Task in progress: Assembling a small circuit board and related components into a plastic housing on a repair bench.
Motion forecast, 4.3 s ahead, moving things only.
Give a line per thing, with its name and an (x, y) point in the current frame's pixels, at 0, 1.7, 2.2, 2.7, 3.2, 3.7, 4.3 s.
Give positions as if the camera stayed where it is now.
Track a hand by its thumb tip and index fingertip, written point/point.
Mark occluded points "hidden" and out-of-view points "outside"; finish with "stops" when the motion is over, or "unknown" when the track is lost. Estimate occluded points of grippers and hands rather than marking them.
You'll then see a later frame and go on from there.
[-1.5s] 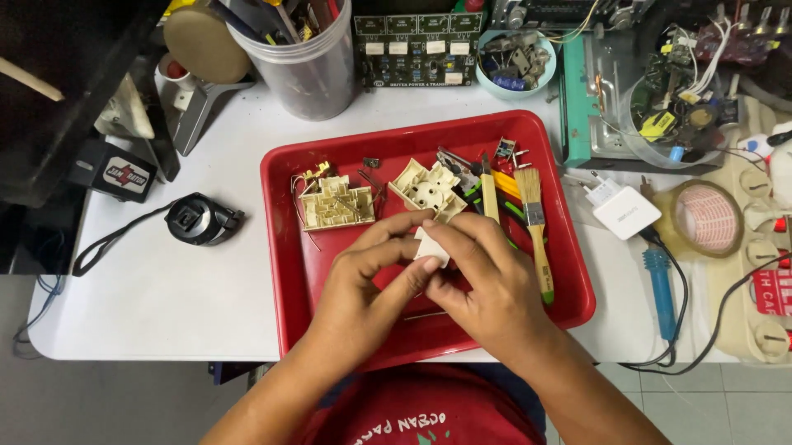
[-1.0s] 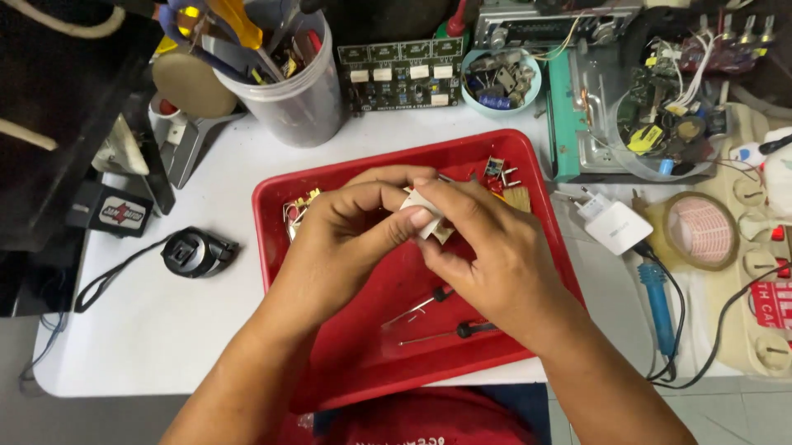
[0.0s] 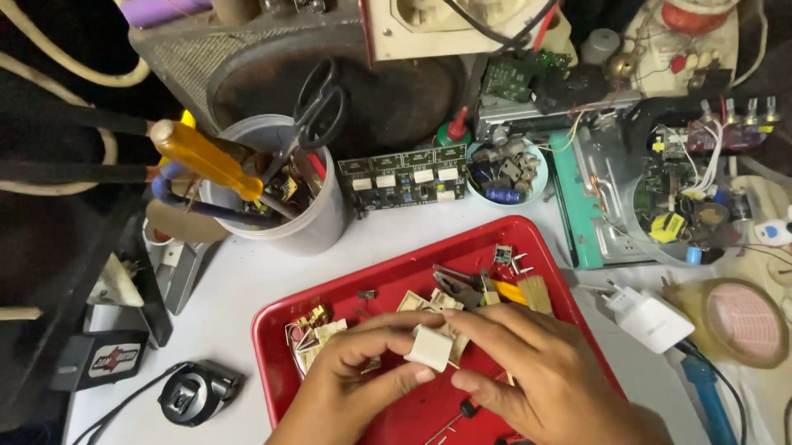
small white hollow plastic cube: (431, 347) (426, 392) (477, 429) (479, 436) (478, 432) (482, 422) outside
left hand: (432, 372)/(440, 360) (433, 414)/(419, 393) outside/(469, 437) outside/(474, 444) outside/(474, 440) (490, 441)/(480, 428) outside

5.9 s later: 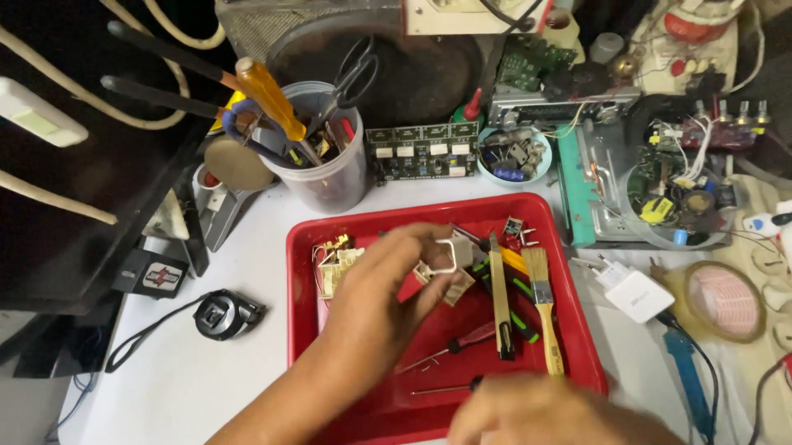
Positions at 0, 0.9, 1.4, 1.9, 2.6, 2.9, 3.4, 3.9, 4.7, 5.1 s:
small white hollow plastic cube: (439, 257) (484, 257) (476, 276) (458, 268) (484, 293) (487, 304) (542, 243) (530, 210) (575, 202) (514, 207)
left hand: (456, 278)/(440, 268) (488, 272)/(484, 225) (479, 296)/(463, 268) (449, 287)/(446, 267) (484, 335)/(470, 278) (467, 313)/(498, 306) (433, 241)/(437, 247) (330, 205)/(336, 204) (343, 215)/(345, 217) (337, 211)/(340, 214)

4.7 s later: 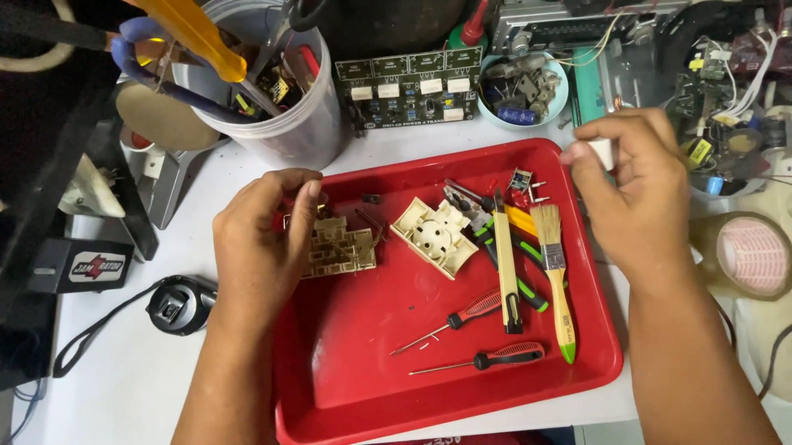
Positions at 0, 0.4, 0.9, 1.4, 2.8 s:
small white hollow plastic cube: (598, 153) (521, 160) (483, 181) stops
left hand: (313, 185)/(315, 187) (304, 180)/(309, 182) (316, 185)/(318, 184) (332, 202)/(330, 202) outside
right hand: (575, 150)/(579, 132) (512, 174)/(514, 137) (484, 265)/(498, 241) (508, 269)/(511, 240) (573, 372)/(569, 359)

